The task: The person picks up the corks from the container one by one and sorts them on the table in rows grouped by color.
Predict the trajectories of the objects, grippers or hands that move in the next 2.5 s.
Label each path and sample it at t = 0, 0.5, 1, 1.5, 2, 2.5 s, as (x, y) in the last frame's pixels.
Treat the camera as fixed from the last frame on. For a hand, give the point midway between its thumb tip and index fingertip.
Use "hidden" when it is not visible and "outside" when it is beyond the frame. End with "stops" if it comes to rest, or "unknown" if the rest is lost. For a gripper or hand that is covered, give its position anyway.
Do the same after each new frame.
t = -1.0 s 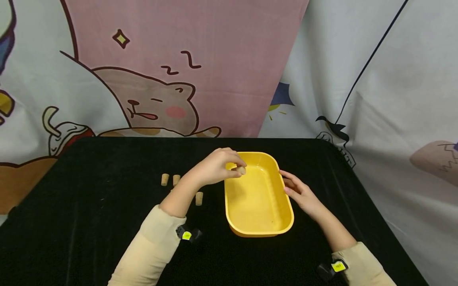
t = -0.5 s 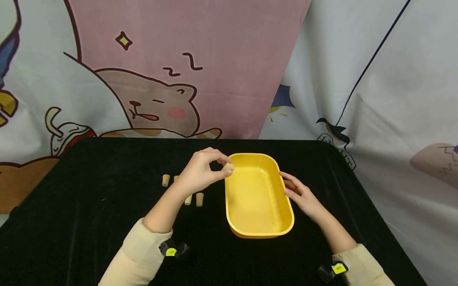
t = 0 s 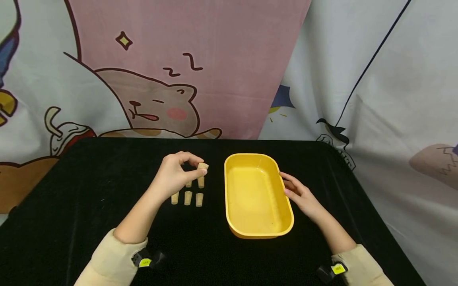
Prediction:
tan cork: (203, 168) (177, 178) (164, 190) (162, 194) (162, 196) hidden
left hand: (209, 169) (184, 177) (171, 187) (168, 192) (168, 193) unknown

